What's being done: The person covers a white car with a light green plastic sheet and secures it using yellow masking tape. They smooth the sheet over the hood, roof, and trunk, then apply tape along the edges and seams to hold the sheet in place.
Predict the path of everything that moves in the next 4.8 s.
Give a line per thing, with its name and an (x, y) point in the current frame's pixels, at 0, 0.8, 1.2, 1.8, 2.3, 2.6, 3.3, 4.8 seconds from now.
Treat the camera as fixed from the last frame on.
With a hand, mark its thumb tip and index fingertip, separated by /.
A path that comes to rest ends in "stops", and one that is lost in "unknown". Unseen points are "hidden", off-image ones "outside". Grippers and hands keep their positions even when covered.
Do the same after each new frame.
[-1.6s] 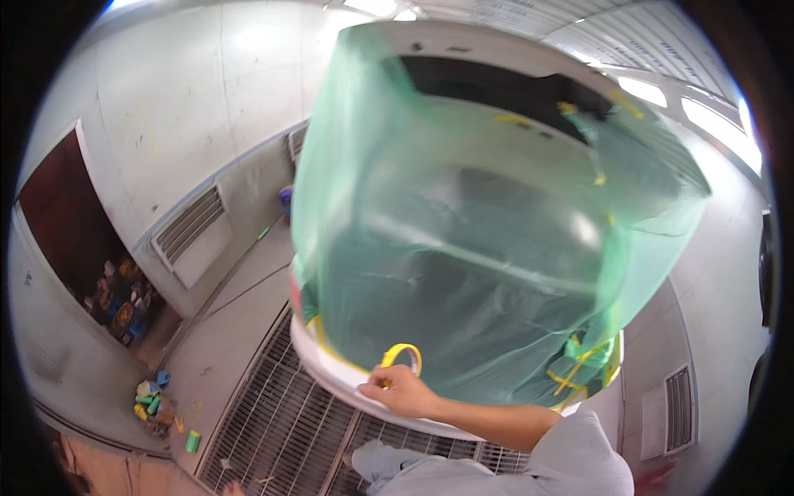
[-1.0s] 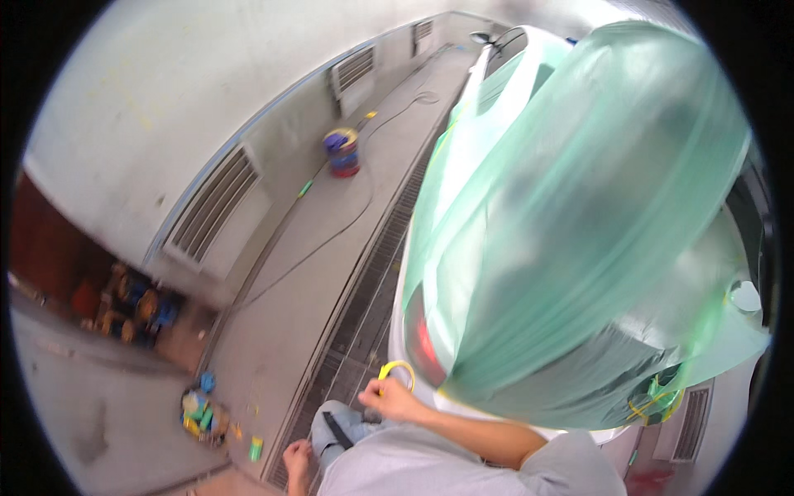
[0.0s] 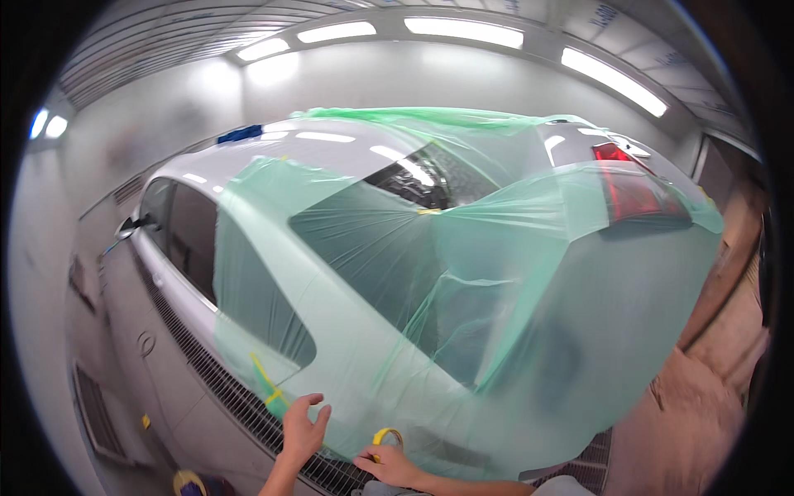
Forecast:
yellow masking tape roll: (388, 441) (437, 285) (464, 199) (473, 165) (490, 82) (689, 92) (740, 365) (637, 261)
left hand: (325, 407)/(318, 398) (397, 260)/(402, 245) (406, 246)/(409, 230) (389, 237)/(389, 226) (385, 233)/(384, 224) (394, 213)/(390, 202) (636, 466)/(641, 457) (616, 299)/(613, 298)
right hand: (355, 463)/(359, 463) (389, 286)/(395, 290) (423, 196)/(430, 203) (445, 156)/(450, 160) (447, 108)/(465, 112) (630, 91)/(636, 100) (743, 358)/(738, 342) (637, 261)/(635, 267)

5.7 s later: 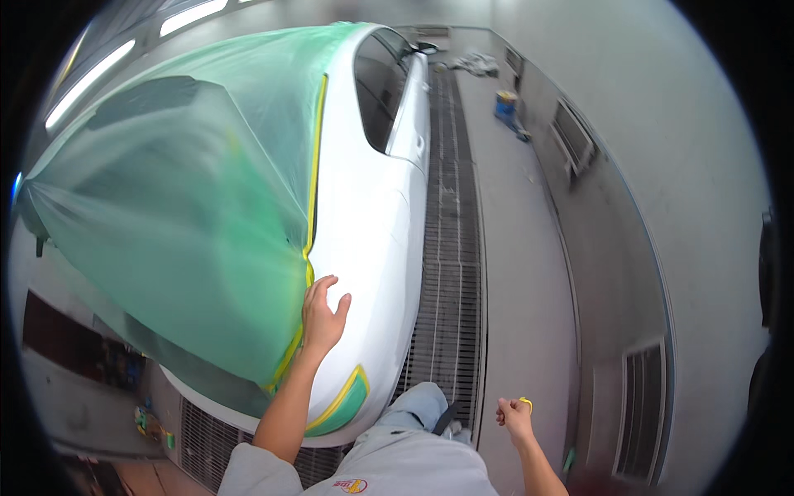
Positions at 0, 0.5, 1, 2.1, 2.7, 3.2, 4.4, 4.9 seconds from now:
yellow masking tape roll: (525, 404) (507, 243) (343, 57) hidden hidden (208, 48) (206, 92) (246, 84)
light green plastic sheet: (211, 174) (211, 174) (227, 164) (214, 209) (195, 198) (193, 200) (246, 269) hidden
left hand: (347, 298)/(335, 281) (329, 86)/(316, 80) (217, 94)/(204, 89) (152, 112)/(139, 114) (132, 82)/(111, 81) (107, 105)/(97, 104) (158, 124)/(111, 129) unknown
right hand: (500, 400)/(500, 410) (484, 249)/(485, 256) (322, 73)/(322, 54) (260, 71)/(261, 77) (197, 57)/(208, 49) (183, 64)/(184, 64) (192, 94)/(191, 97) unknown

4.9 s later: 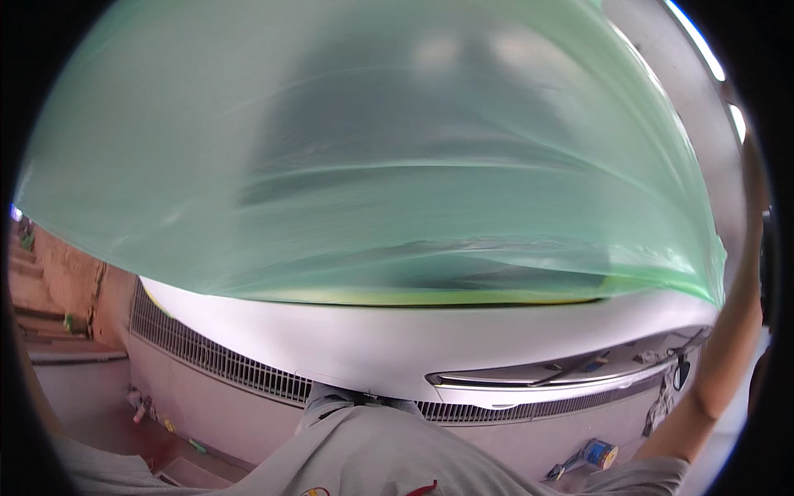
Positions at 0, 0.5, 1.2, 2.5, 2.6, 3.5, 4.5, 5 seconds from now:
yellow masking tape roll: (613, 101) (624, 236) (610, 239) (680, 162) (679, 155) (697, 240) (676, 115) (689, 108)
light green plastic sheet: hidden hidden (533, 143) (407, 145) (409, 145) (513, 143) (563, 144) (556, 153)

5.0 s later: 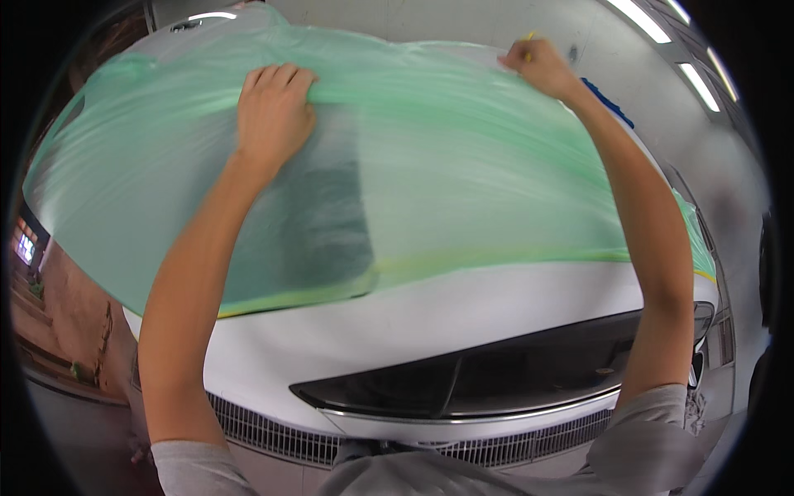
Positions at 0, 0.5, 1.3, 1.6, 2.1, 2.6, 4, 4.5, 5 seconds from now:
yellow masking tape roll: (530, 47) (500, 156) (468, 151) (584, 80) (679, 186) (695, 208) (674, 142) (690, 154) (669, 140)
light green plastic sheet: (372, 174) (348, 178) (365, 162) (430, 157) (547, 180) (589, 192) (529, 150) (574, 181) (589, 198)
left hand: (292, 99)/(311, 83) (306, 96)/(321, 78) (408, 245)/(400, 210) (400, 219)/(391, 209) (590, 208)/(597, 198) (566, 143)/(569, 117) (565, 48)/(549, 33) (574, 89)/(556, 61) (574, 76)/(567, 72)
right hand: (498, 62)/(512, 65) (444, 218)/(460, 208) (427, 218)/(439, 198) (523, 127)/(529, 120) (648, 187)/(653, 188) (673, 212)/(679, 184) (661, 122)/(659, 125) (670, 138)/(674, 137) (640, 141)/(641, 134)

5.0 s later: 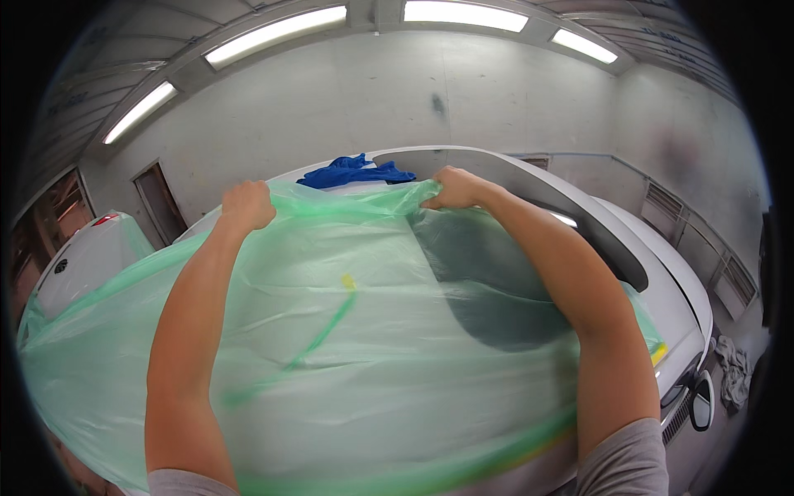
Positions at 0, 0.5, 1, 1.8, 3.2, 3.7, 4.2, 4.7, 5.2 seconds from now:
yellow masking tape roll: (499, 156) (446, 168) (500, 149) (613, 384) outside outside (121, 454) (117, 401) (130, 341)
light green plastic sheet: (366, 335) (348, 311) (357, 319) (122, 372) stops
left hand: (259, 208)/(256, 208) (307, 183)/(263, 160) (352, 210)/(340, 200) (268, 157)/(256, 154) unknown
right hand: (426, 205)/(440, 186) (433, 145)/(436, 146) (462, 129)/(479, 127) (573, 430)/(577, 357) unknown

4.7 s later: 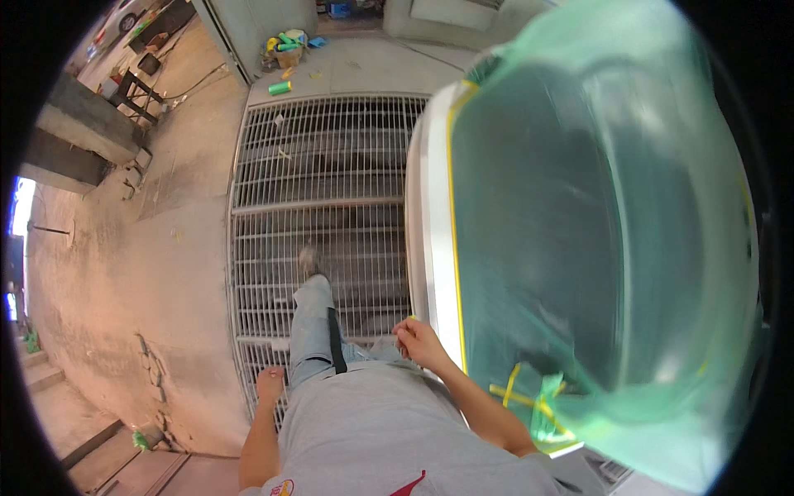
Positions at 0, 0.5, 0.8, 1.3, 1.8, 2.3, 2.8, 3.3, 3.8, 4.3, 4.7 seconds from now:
yellow masking tape roll: (411, 321) (401, 126) (434, 59) (509, 49) (564, 62) (629, 89) (684, 106) (720, 147) (716, 151) (720, 152) (738, 212)
light green plastic sheet: (658, 440) (658, 440) (658, 440) (658, 440) (658, 440) (658, 440) (658, 440) (658, 440) (744, 246) (747, 220) (748, 202)
left hand: (281, 373)/(280, 375) (278, 123)/(274, 131) (352, 30)/(344, 37) (427, 15)/(424, 15) (565, 34)/(562, 35) (565, 41)/(562, 41) (652, 106)/(651, 107) (728, 171)/(728, 174) (740, 238)/(742, 244) (750, 224)/(750, 227) (746, 209)/(745, 210)
right hand: (399, 331)/(394, 336) (385, 122)/(383, 131) (424, 54)/(421, 59) (505, 43)/(501, 44) (563, 59)/(559, 59) (626, 86)/(625, 87) (679, 106)/(681, 108) (716, 149)/(719, 153) (711, 155)/(716, 160) (713, 159)/(718, 164) (732, 207)/(731, 211)

